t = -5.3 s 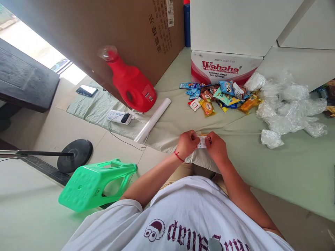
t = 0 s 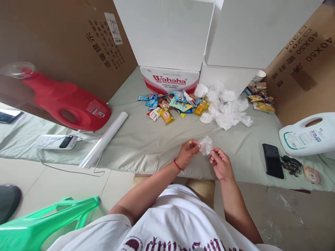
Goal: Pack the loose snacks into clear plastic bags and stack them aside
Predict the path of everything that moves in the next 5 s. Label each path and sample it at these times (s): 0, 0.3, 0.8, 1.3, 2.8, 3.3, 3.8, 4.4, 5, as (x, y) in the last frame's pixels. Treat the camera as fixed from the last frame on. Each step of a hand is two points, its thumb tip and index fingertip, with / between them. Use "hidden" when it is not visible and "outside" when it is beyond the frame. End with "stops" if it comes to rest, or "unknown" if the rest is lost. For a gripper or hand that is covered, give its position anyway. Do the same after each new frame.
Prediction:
clear plastic wrap: (206, 146) (195, 143) (191, 154) (186, 152) (198, 156) (198, 158) (193, 151) (181, 149) (189, 143)
left hand: (203, 146)/(199, 147) (182, 141)/(179, 142) (184, 146)/(181, 143) (183, 147)/(180, 151) (179, 143)/(178, 148) (188, 148)/(188, 151) (176, 147)/(176, 149) (157, 149)/(156, 144) (155, 136)/(155, 130)
right hand: (212, 151)/(212, 151) (208, 152)/(208, 153) (192, 154)/(194, 156) (194, 151)/(197, 151) (201, 146)/(201, 147) (201, 148)/(199, 148) (204, 144)/(206, 145) (202, 139)/(203, 141) (177, 148)/(176, 150)

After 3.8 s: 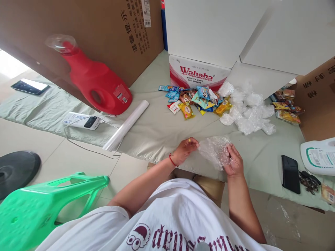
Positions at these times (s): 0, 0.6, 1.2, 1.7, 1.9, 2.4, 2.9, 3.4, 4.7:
clear plastic wrap: (215, 151) (199, 147) (207, 142) (198, 148) (197, 151) (191, 154) (197, 143) (198, 143) (194, 143)
left hand: (201, 144)/(197, 146) (177, 143)/(176, 138) (176, 129)/(176, 123) (187, 142)/(187, 145) (190, 142)/(190, 145) (182, 134)/(182, 140) (175, 127)/(172, 134) (179, 127)/(180, 131) (177, 127)/(178, 130)
right hand: (228, 146)/(227, 147) (222, 140)/(222, 142) (195, 145)/(193, 147) (188, 146)/(189, 147) (190, 144)/(193, 147) (197, 144)/(200, 146) (221, 146)/(223, 149) (217, 143)/(215, 143) (192, 151)/(190, 151)

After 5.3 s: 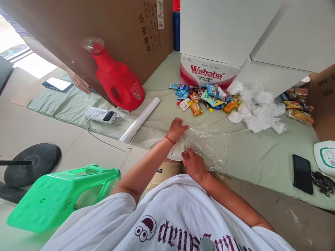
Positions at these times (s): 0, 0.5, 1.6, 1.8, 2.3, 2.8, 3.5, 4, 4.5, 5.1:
clear plastic wrap: (205, 146) (205, 145) (199, 145) (200, 144) (200, 145) (198, 148) (201, 148) (199, 149) (198, 147) (193, 150)
mint green snack packet: (211, 99) (211, 99) (211, 99) (211, 99) (213, 109) (196, 139) stops
light blue snack packet: (212, 91) (212, 91) (212, 91) (212, 91) (212, 91) (212, 91) (212, 90) (211, 121) (192, 139) (193, 140)
left hand: (187, 126)/(183, 122) (198, 126)/(197, 131) (187, 135)/(189, 127) (187, 136)/(188, 127) (186, 136)/(188, 127) (185, 135)/(187, 126) (185, 134)/(188, 127) (185, 135)/(187, 127) (185, 135)/(188, 127) (176, 145)/(183, 138)
right hand: (185, 158)/(182, 156) (173, 165)/(167, 159) (215, 138)/(214, 134) (213, 116)/(214, 115) (219, 108)/(217, 110) (203, 138)/(205, 141) (207, 97)/(211, 87) (211, 116)/(214, 111) (192, 142)/(189, 134) (194, 142)/(193, 133)

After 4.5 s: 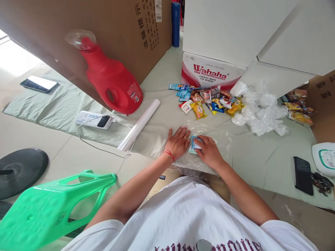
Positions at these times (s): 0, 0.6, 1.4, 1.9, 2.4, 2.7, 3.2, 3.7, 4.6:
clear plastic wrap: (203, 153) (199, 157) (207, 146) (211, 145) (210, 148) (209, 150) (208, 151) (208, 156) (202, 153)
mint green snack packet: (193, 150) (193, 150) (200, 151) (201, 151) (205, 155) (203, 156) (204, 155) (203, 159) (196, 153)
light blue snack packet: (196, 144) (197, 145) (200, 144) (200, 143) (203, 150) (201, 152) (202, 153) (202, 156) (195, 150)
left hand: (189, 140)/(192, 131) (181, 152)/(188, 144) (195, 138)/(196, 141) (186, 132)/(187, 128) (198, 146)/(202, 142) (199, 145)/(204, 139) (203, 148)/(204, 150) (201, 148)/(202, 147) (189, 147)/(187, 149)
right hand: (198, 149)/(194, 140) (200, 148)/(198, 138) (208, 151)/(200, 147) (205, 140)/(206, 149) (205, 143)/(205, 149) (204, 144)/(207, 149) (209, 134)/(211, 131) (205, 145)/(203, 146) (201, 160)/(190, 155)

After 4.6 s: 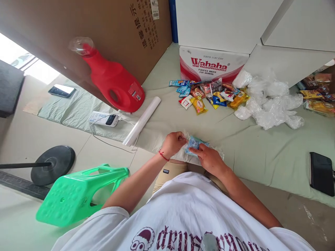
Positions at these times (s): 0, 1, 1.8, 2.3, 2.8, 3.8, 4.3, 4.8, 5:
clear plastic wrap: (201, 148) (208, 152) (197, 143) (194, 142) (208, 143) (289, 99) (323, 81) (297, 82) (297, 82)
mint green snack packet: (194, 148) (205, 148) (197, 145) (194, 144) (208, 142) (290, 99) (323, 81) (297, 82) (297, 82)
light blue snack packet: (195, 145) (205, 147) (196, 142) (194, 143) hidden hidden hidden hidden hidden
left hand: (187, 141)/(185, 143) (202, 155)/(205, 142) (199, 154)/(204, 143) (190, 140)/(189, 139) (213, 160)/(219, 162) (190, 145)/(194, 143) (190, 145)/(194, 143) (181, 122)/(183, 121) (177, 78)/(175, 73)
right hand: (199, 154)/(188, 150) (219, 147)/(212, 144) (199, 139)/(203, 144) (198, 139)/(198, 142) (224, 149)/(216, 148) unknown

